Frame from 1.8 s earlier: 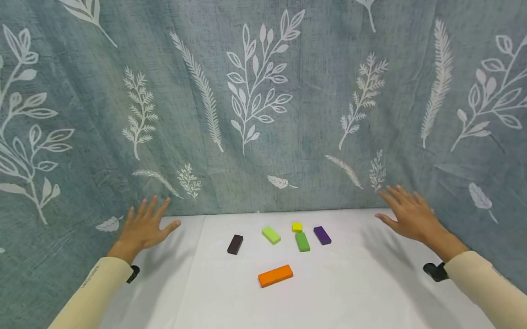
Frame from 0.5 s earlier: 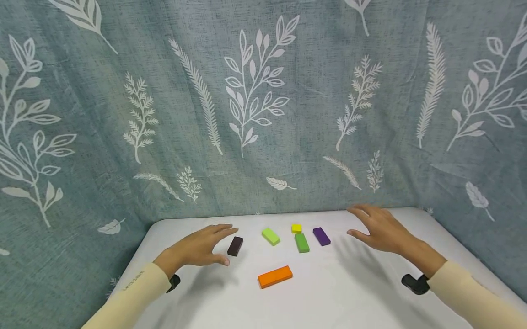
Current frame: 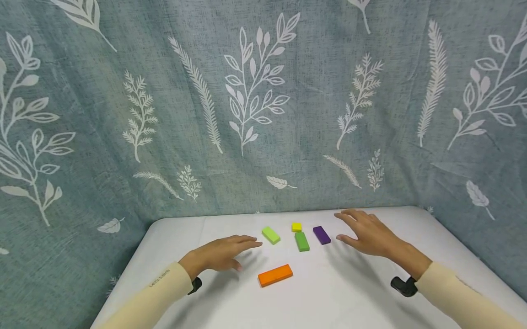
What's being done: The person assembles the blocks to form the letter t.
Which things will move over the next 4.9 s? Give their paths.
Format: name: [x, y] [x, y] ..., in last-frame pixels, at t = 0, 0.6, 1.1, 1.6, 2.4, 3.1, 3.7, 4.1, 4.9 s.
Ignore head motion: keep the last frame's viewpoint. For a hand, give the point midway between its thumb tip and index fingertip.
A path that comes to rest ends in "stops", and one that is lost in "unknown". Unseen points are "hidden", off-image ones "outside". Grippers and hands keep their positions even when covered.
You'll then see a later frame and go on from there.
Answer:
long orange block: [275, 275] [275, 275] [276, 276] [279, 279] [277, 274] [286, 298] stops
left hand: [258, 253] [275, 267] [282, 273] [286, 277] [286, 271] [294, 294] [291, 290] [287, 308] [283, 309]
right hand: [339, 224] [327, 234] [320, 243] [321, 246] [313, 236] [310, 238] stops

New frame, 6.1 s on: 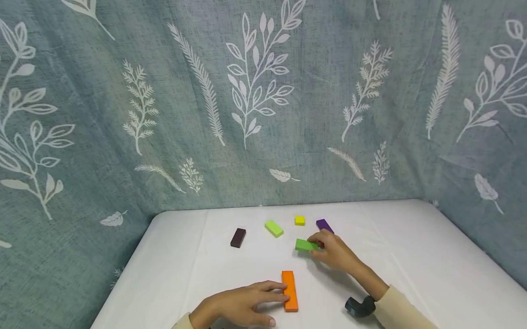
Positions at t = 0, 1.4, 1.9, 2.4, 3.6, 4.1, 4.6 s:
green block: [306, 246] [301, 263] stops
left hand: [288, 305] [289, 303] [289, 303] [291, 298] [290, 291] [289, 292] unknown
right hand: [314, 244] [307, 260] stops

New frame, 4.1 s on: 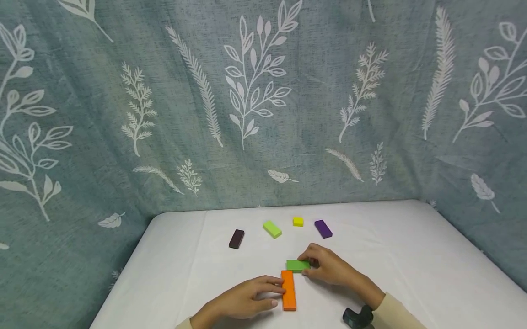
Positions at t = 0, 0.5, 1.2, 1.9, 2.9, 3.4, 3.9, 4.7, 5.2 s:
dark brown block: [236, 239] [236, 239] [236, 239] [236, 239] [236, 239] [236, 238] [236, 238] [245, 238] [258, 243]

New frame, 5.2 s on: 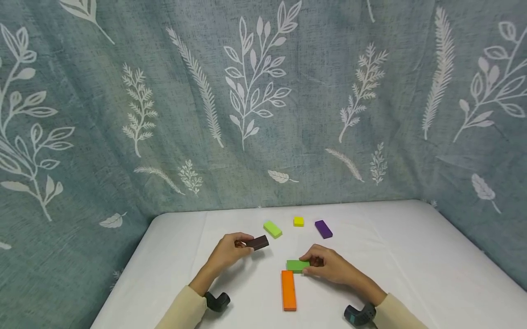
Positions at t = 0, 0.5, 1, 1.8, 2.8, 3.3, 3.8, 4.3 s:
dark brown block: [258, 243] [266, 252] [272, 257] [275, 265] stops
left hand: [260, 240] [269, 250] [274, 255] [279, 262] [279, 262] [272, 244] [266, 226] [273, 221]

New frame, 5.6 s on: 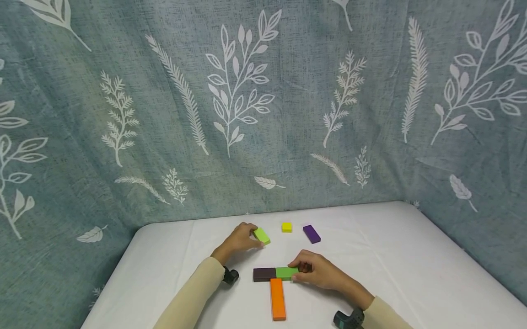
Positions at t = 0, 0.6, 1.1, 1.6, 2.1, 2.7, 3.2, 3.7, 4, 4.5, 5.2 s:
light lime block: [262, 236] [264, 237] [269, 245] [273, 254] [273, 256] stops
left hand: [267, 234] [270, 235] [274, 242] [278, 251] [278, 254] [278, 254] [278, 255] [279, 256] [279, 255] [280, 255] [284, 262]

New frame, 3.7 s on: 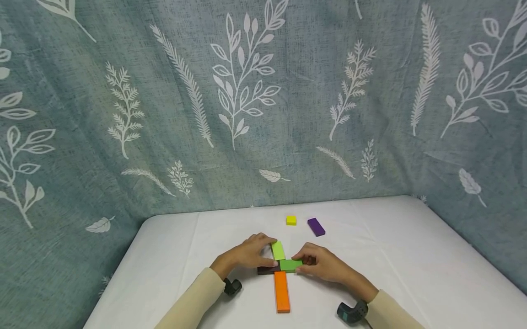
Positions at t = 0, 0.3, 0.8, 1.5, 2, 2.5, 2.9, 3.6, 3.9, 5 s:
left hand: [283, 249] [284, 249] [284, 248] [288, 255] [288, 255] [288, 257] [288, 260] stops
right hand: [299, 261] [299, 261] [299, 261] [299, 261] [300, 261] [301, 261] [299, 262] [299, 260] [300, 249] [296, 220]

